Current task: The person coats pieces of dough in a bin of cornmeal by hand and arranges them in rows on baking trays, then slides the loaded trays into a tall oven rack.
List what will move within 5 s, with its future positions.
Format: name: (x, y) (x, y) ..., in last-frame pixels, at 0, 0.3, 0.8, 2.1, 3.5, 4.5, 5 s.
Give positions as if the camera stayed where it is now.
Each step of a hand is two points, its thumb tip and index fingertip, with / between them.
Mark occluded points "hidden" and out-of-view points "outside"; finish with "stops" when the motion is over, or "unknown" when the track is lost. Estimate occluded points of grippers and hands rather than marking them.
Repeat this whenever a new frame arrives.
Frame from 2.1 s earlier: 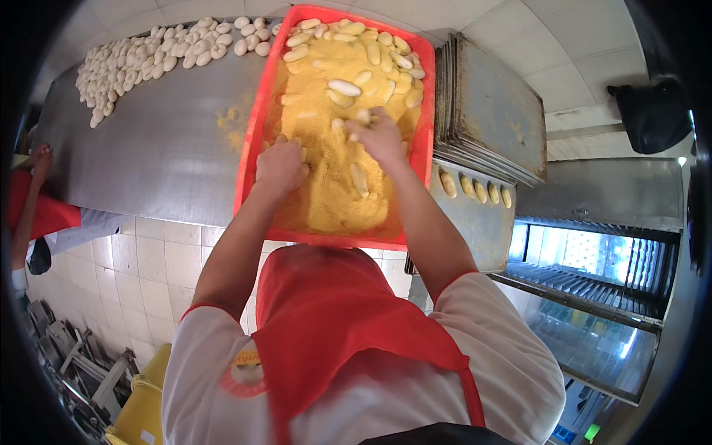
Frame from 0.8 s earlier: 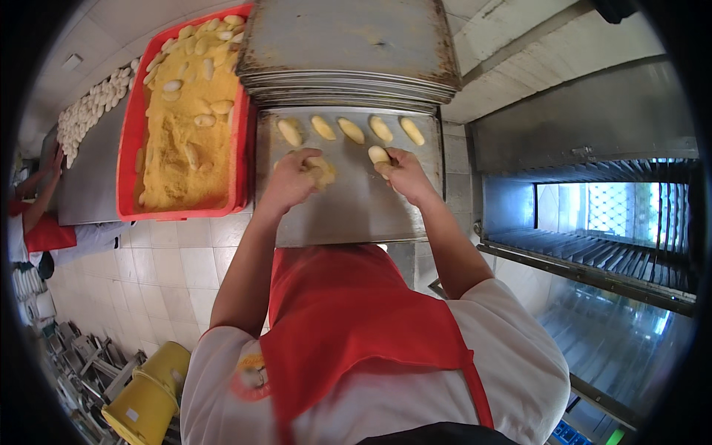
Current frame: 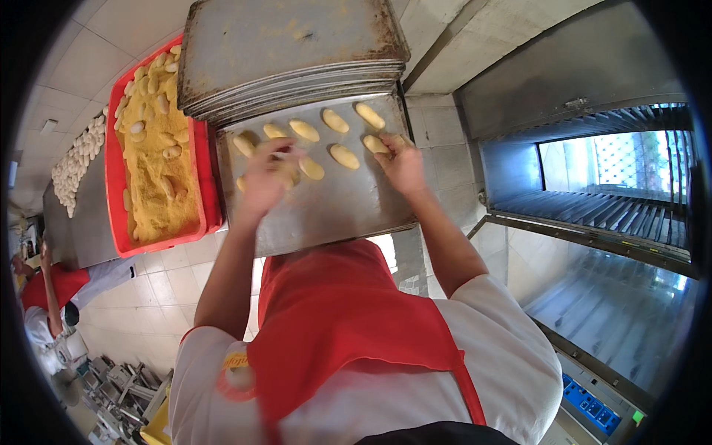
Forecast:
handful of coated dough pieces: (285, 169) (161, 229) hidden hidden hidden hidden hidden
handful of coated dough pieces: hidden hidden hidden (156, 169) (197, 232) (339, 195) hidden
handful of coated dough pieces: hidden hidden hidden (154, 151) (230, 183) (383, 191) (381, 192)
left hand: (289, 154)/(289, 145) (151, 213)/(154, 208) (148, 221)/(146, 216) (157, 171)/(155, 163) (196, 227)/(200, 218) (345, 203)/(344, 191) (193, 178)/(155, 155)
right hand: (376, 157)/(380, 138) (297, 155)/(297, 137) (199, 208)/(206, 194) (159, 151)/(164, 140) (226, 198)/(238, 172) (374, 199)/(379, 180) (385, 191)/(388, 182)

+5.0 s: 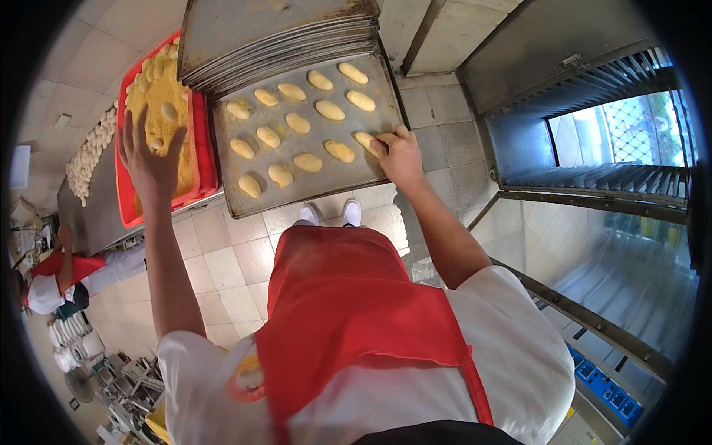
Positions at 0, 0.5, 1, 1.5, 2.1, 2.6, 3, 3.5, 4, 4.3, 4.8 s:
metal baking tray: (306, 136) (306, 136) (304, 130) (315, 134) (614, 145) (647, 117) (640, 110) (658, 110) hidden hidden hidden
left hand: (184, 132)/(152, 110) (240, 208)/(234, 196) (238, 197)/(239, 191) (252, 226)/(251, 199) (495, 89)/(500, 56) (590, 7)/(599, 14) (589, 19)/(603, 39) (474, 79)/(482, 91) (323, 156)/(330, 147) (252, 232)/(256, 218) (174, 182)/(179, 175)
right hand: (373, 143)/(376, 134) (348, 153)/(342, 139) (409, 148)/(415, 141) (436, 149)/(439, 142) (609, 214)/(611, 190) (659, 163)/(653, 146) (645, 127)/(645, 124) (640, 109)/(640, 107) (452, 95)/(450, 94) (342, 87)/(340, 81) (220, 106)/(219, 96)

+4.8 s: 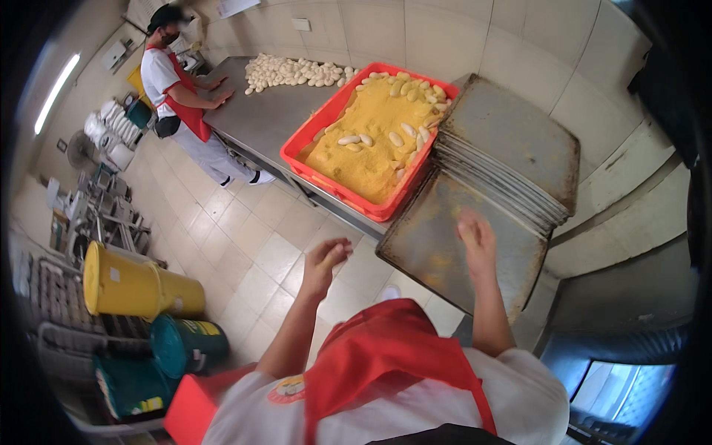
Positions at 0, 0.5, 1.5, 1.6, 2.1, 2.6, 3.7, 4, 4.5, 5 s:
handful of coated dough pieces: hidden hidden hidden hidden hidden (322, 142) (414, 173) (447, 191) (490, 219) (467, 202)
handful of coated dough pieces: hidden hidden hidden hidden hidden (356, 146) (472, 190) (479, 204) (518, 233) (531, 244)
left hand: (336, 246)/(341, 239) (333, 162)/(328, 145) (385, 106)/(390, 98) (364, 123)/(372, 110) (328, 147)/(338, 137) (324, 140)/(331, 135) (421, 168)/(423, 165) (456, 192)/(448, 182) (491, 223)/(492, 209) (473, 214)/(475, 202)
right hand: (455, 227)/(458, 213) (351, 184)/(377, 177) (392, 100)/(402, 105) (373, 111)/(389, 109) (388, 174)/(398, 162) (358, 153)/(372, 150) (459, 189)/(467, 188) (477, 207)/(487, 204) (513, 239)/(520, 231) (522, 250)/(535, 242)

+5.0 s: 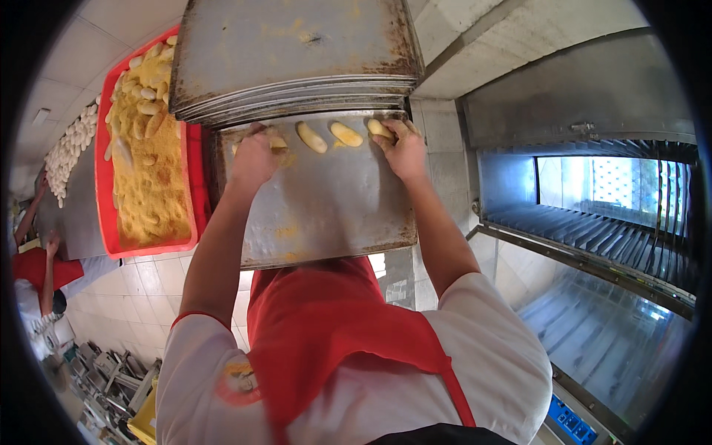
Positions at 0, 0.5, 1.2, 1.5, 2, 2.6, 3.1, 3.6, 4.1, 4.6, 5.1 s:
handful of coated dough pieces: (273, 142) (138, 211) hidden hidden hidden hidden hidden hidden hidden hidden hidden
handful of coated dough pieces: hidden hidden hidden hidden hidden (142, 172) (116, 222) (121, 222) (246, 196) (311, 178) (337, 174)
handful of coated dough pieces: hidden hidden hidden hidden hidden hidden (199, 148) (159, 218) (282, 177) (345, 174) (378, 167)
left hand: (287, 150)/(281, 134) (132, 192)/(136, 180) (139, 209)/(136, 199) (128, 150)/(131, 140) (137, 202)/(135, 189) (150, 176)/(142, 164) (109, 211)/(117, 198) (114, 214)/(119, 202) (242, 200)/(236, 186) (315, 181)/(306, 165) (343, 185)/(345, 163)
right hand: (374, 140)/(384, 123) (276, 152)/(274, 136) (182, 192)/(188, 163) (140, 143)/(153, 115) (176, 176)/(178, 157) (191, 164)/(198, 157) (191, 161)/(199, 148) (166, 219)/(160, 203) (274, 188)/(286, 170) (346, 184)/(350, 164) (375, 174)/(385, 163)

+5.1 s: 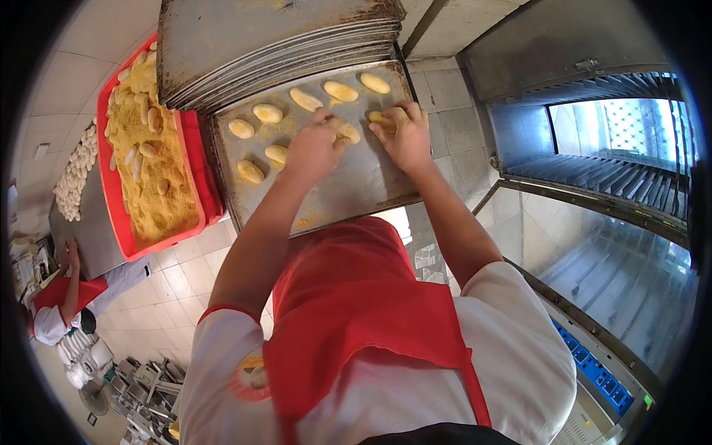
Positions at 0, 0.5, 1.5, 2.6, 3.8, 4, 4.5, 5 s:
handful of coated dough pieces: (339, 130) (169, 213) hidden hidden hidden hidden hidden hidden
handful of coated dough pieces: hidden hidden hidden (140, 173) (262, 211) (261, 210) (329, 181) (262, 167)
handful of coated dough pieces: hidden hidden hidden (174, 135) (313, 181) (319, 182) (392, 159) (392, 160)
left hand: (347, 141)/(345, 118) (153, 195)/(166, 185) (134, 176)/(126, 162) (140, 171)/(139, 167) (263, 213)/(257, 200) (265, 206)/(252, 195) (339, 184)/(333, 165) (286, 157)/(260, 140)
right hand: (380, 127)/(388, 113) (315, 149)/(310, 137) (149, 162)/(149, 133) (171, 137)/(177, 120) (305, 192)/(312, 170) (321, 190)/(326, 164) (384, 173)/(387, 155) (397, 173)/(397, 159)

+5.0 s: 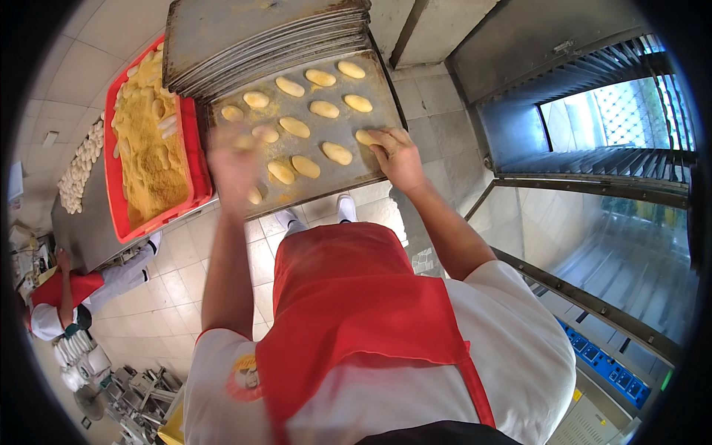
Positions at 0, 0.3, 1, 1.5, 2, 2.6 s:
metal baking tray: (306, 133) (306, 133) (303, 129) (304, 124) (359, 149) (541, 120)
left hand: (267, 132)/(244, 118) (182, 194)/(164, 188) (229, 210)/(231, 200) (215, 187)/(220, 183) (270, 230)/(265, 218) (434, 141)/(425, 106)
right hand: (374, 151)/(373, 136) (371, 134)/(369, 121) (396, 146)/(400, 146) (399, 156)/(397, 147) (451, 161)/(439, 173) (580, 206)/(571, 183)

